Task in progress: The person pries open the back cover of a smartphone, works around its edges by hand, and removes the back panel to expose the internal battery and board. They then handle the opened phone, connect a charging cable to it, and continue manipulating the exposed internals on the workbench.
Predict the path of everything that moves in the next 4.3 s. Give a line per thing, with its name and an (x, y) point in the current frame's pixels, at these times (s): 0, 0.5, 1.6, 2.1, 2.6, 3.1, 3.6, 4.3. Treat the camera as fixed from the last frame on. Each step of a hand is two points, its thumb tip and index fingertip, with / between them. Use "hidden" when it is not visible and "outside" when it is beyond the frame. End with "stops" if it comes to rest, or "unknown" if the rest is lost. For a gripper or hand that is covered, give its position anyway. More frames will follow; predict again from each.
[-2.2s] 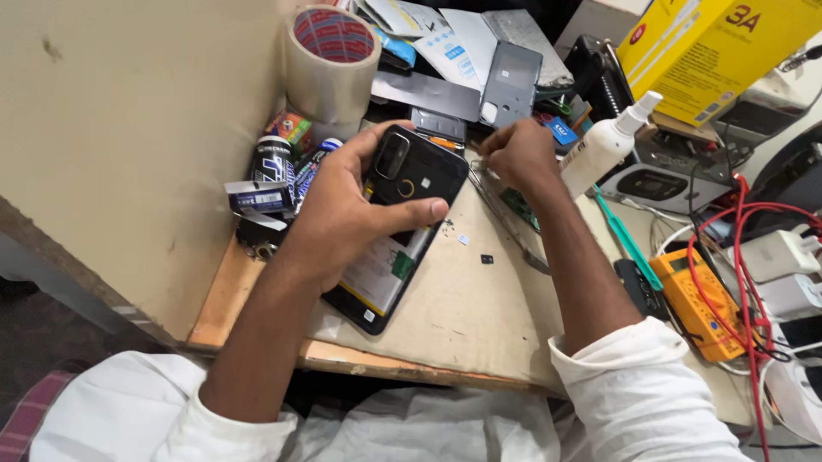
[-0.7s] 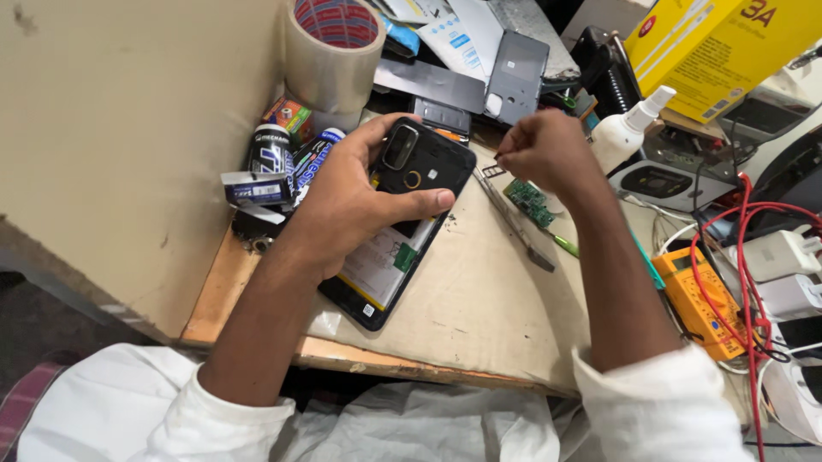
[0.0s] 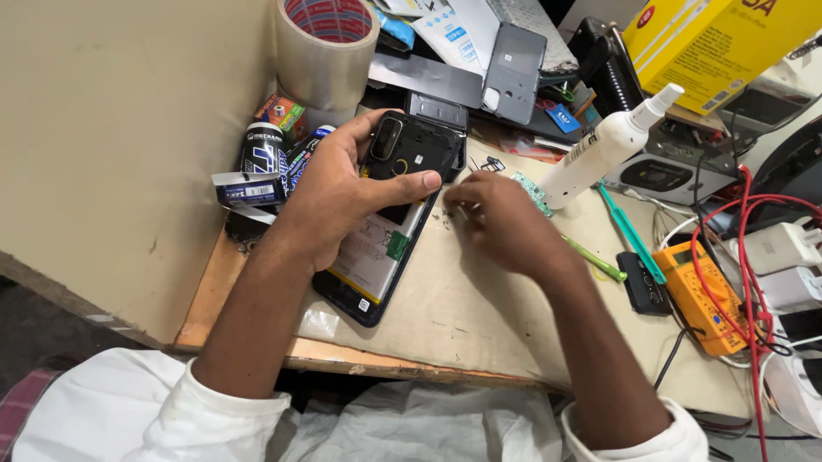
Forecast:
dark smartphone with exposed battery: (385, 221) (374, 216) (382, 232) (430, 287) (461, 291) (466, 290) (477, 292) (483, 291)
small gray pry tool: (541, 257) (541, 257) (541, 257) (537, 248) (497, 249) (500, 251) (514, 271) (525, 292)
left hand: (432, 183)/(422, 130) (409, 167)/(412, 120) (349, 168)/(423, 119) (399, 234)/(441, 169) (453, 255)/(444, 168) (467, 259)/(446, 167) (481, 278)/(459, 171) (497, 274)/(468, 165)
right hand: (462, 225)/(444, 209) (437, 232)/(431, 223) (552, 217)/(553, 206) (522, 252)/(536, 246) (498, 259)/(491, 237) (497, 259)/(500, 241) (511, 281)/(511, 270) (524, 308)/(526, 300)

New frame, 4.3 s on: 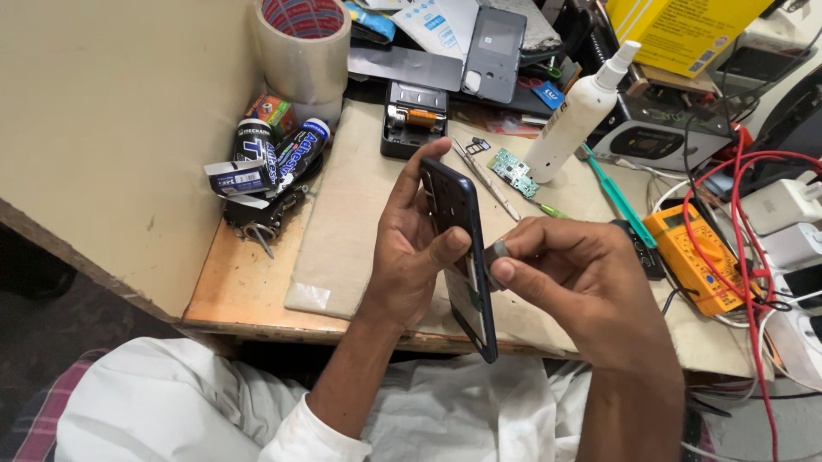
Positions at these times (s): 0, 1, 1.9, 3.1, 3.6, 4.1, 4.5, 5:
dark smartphone with exposed battery: (460, 258) (454, 252) (458, 248) (485, 244) (510, 246) (478, 235) (489, 234) (479, 228)
small gray pry tool: (496, 254) (480, 268) (479, 279) (499, 312) (504, 337) (496, 323) (505, 333) (505, 333)
left hand: (466, 237)/(442, 142) (446, 213)/(436, 142) (427, 169)/(460, 135) (470, 167)/(497, 158) (505, 174)/(521, 173) (459, 155)/(492, 177) (469, 159)/(496, 192) (458, 154)/(486, 183)
right hand: (501, 272)/(504, 265) (482, 290)/(490, 284) (475, 297)/(480, 303) (492, 323)/(492, 328) (503, 357)/(510, 363) (495, 343)/(501, 350) (498, 348)/(499, 354) (495, 338)/(503, 343)

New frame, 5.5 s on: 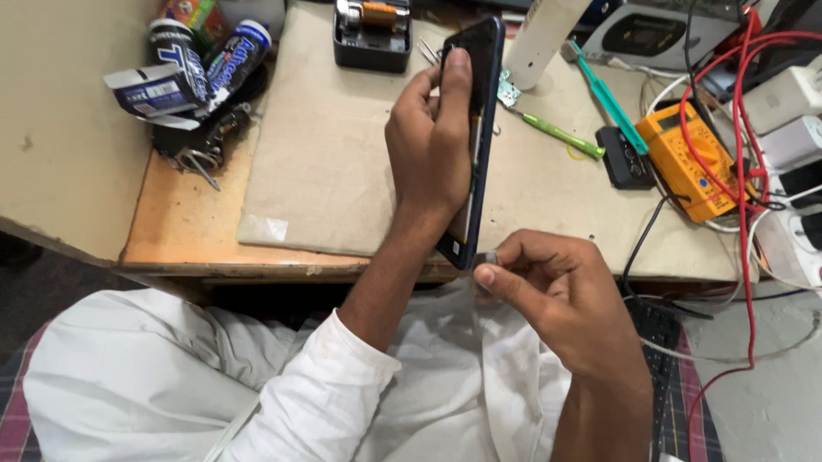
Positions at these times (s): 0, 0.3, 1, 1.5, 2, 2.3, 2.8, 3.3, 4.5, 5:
dark smartphone with exposed battery: (477, 144) (462, 138) (436, 141) (416, 133) (413, 132) (421, 133) (415, 131) (415, 131) (391, 139) (397, 135)
small gray pry tool: (487, 259) (483, 256) (465, 250) (458, 243) (450, 244) (457, 246) (441, 245) (435, 249) (430, 244) (469, 242)
left hand: (457, 66)/(479, 95) (436, 61)/(462, 113) (404, 69)/(435, 123) (384, 67)/(424, 98) (377, 69)/(422, 93) (379, 73)/(423, 100) (382, 69)/(423, 99) (379, 68)/(423, 96) (359, 68)/(417, 94) (352, 81)/(404, 91)
right hand: (480, 274)/(484, 279) (477, 271)/(489, 275) (459, 258)/(461, 257) (454, 250)/(456, 238) (444, 245)/(450, 236) (451, 247)/(458, 239) (438, 249)/(440, 244) (430, 249)/(437, 247) (442, 252)/(439, 242) (464, 245)/(473, 237)

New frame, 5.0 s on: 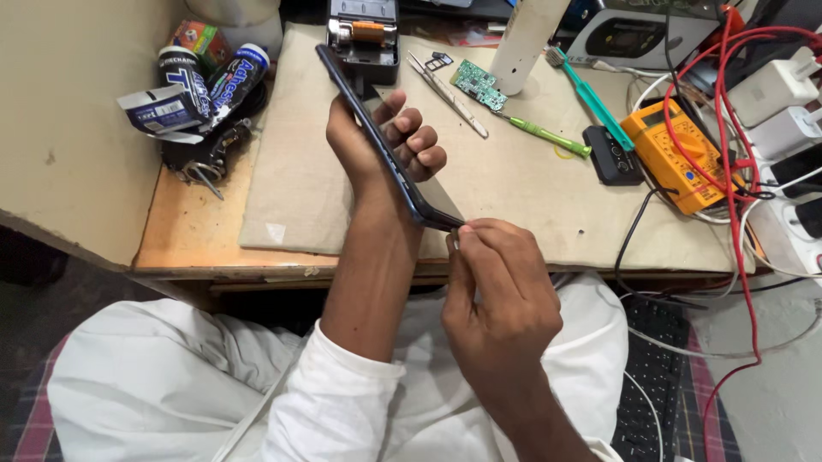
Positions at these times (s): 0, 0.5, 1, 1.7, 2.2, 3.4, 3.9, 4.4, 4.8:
dark smartphone with exposed battery: (390, 144) (455, 178) (415, 180) (375, 224) (382, 220) (452, 172) (464, 176) (447, 156) (453, 133)
small gray pry tool: (456, 239) (608, 150) (524, 4) (375, 201) (381, 226) (502, 176) (512, 174) (519, 154) (533, 121)
left hand: (345, 95)/(395, 102) (424, 148)/(458, 154) (429, 196)/(401, 132) (356, 242)/(348, 215) (362, 234)/(349, 213) (436, 183)/(429, 148) (446, 187)/(446, 150) (461, 174)/(449, 115) (484, 138)/(474, 83)
right hand: (452, 242)/(459, 232) (617, 154)/(587, 159) (491, 18)/(501, 36) (388, 216)/(374, 197) (397, 230)/(376, 216) (515, 181)/(512, 141) (529, 179)/(520, 151) (538, 161)/(526, 147) (556, 130)/(545, 130)

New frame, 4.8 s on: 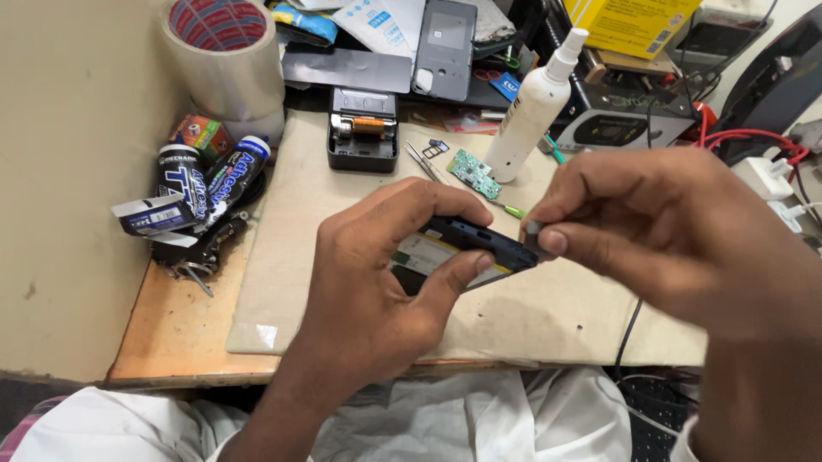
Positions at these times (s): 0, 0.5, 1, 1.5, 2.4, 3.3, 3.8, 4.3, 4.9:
dark smartphone with exposed battery: (456, 257) (443, 237) (442, 246) (443, 239) (363, 229) (374, 219) (372, 217) (378, 225) (382, 222)
small gray pry tool: (532, 232) (511, 200) (506, 195) (489, 204) (406, 220) (406, 178) (405, 194) (420, 231) (419, 233)
left hand: (486, 261)/(477, 212) (464, 216)/(457, 184) (453, 216)/(447, 197) (447, 211)/(436, 186) (338, 180)/(304, 162) (353, 166)/(319, 132) (348, 156)/(316, 138) (359, 162)/(328, 137) (374, 157)/(344, 133)
right hand: (555, 244)/(544, 241) (528, 218)/(537, 201) (517, 206)/(516, 198) (492, 214)/(492, 201) (411, 230)/(408, 222) (413, 187)/(410, 177) (402, 199)/(410, 194) (426, 237)/(425, 233) (420, 242)/(421, 237)

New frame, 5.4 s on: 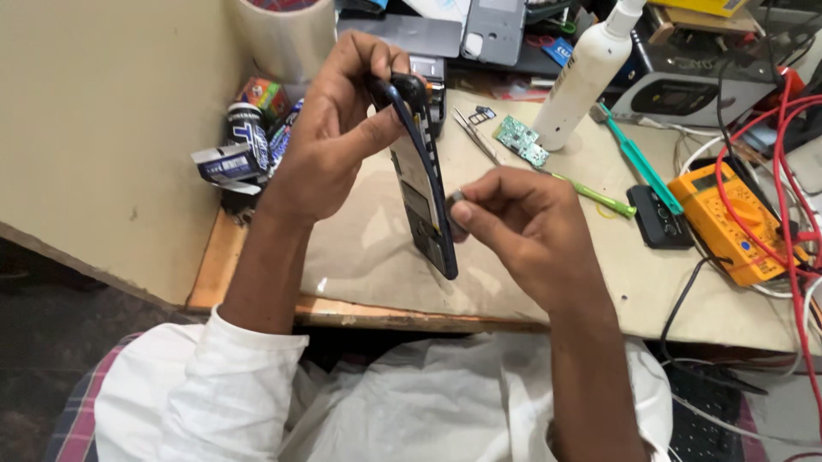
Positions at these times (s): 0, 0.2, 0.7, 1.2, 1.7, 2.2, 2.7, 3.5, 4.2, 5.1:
dark smartphone with exposed battery: (420, 177) (417, 180) (406, 174) (409, 170) (414, 177) (423, 175) (426, 171) (392, 205) (436, 225) (463, 226)
small gray pry tool: (456, 203) (452, 221) (450, 221) (451, 224) (455, 237) (456, 240) (489, 225) (470, 147) (473, 164) (449, 193)
left hand: (408, 113)/(380, 87) (398, 120)/(372, 83) (374, 111)/(350, 84) (390, 118)/(358, 84) (407, 128)/(374, 92) (415, 125)/(390, 89) (428, 114)/(397, 84) (353, 204)/(333, 183) (418, 234)/(408, 201) (440, 227)/(415, 197)
right hand: (453, 213)/(454, 206) (456, 233)/(457, 228) (452, 231)/(452, 225) (452, 227)/(459, 223) (458, 244)/(464, 243) (461, 255)/(469, 253) (495, 225)/(498, 218) (468, 147)/(465, 150) (480, 161)/(476, 167) (449, 206)/(456, 200)

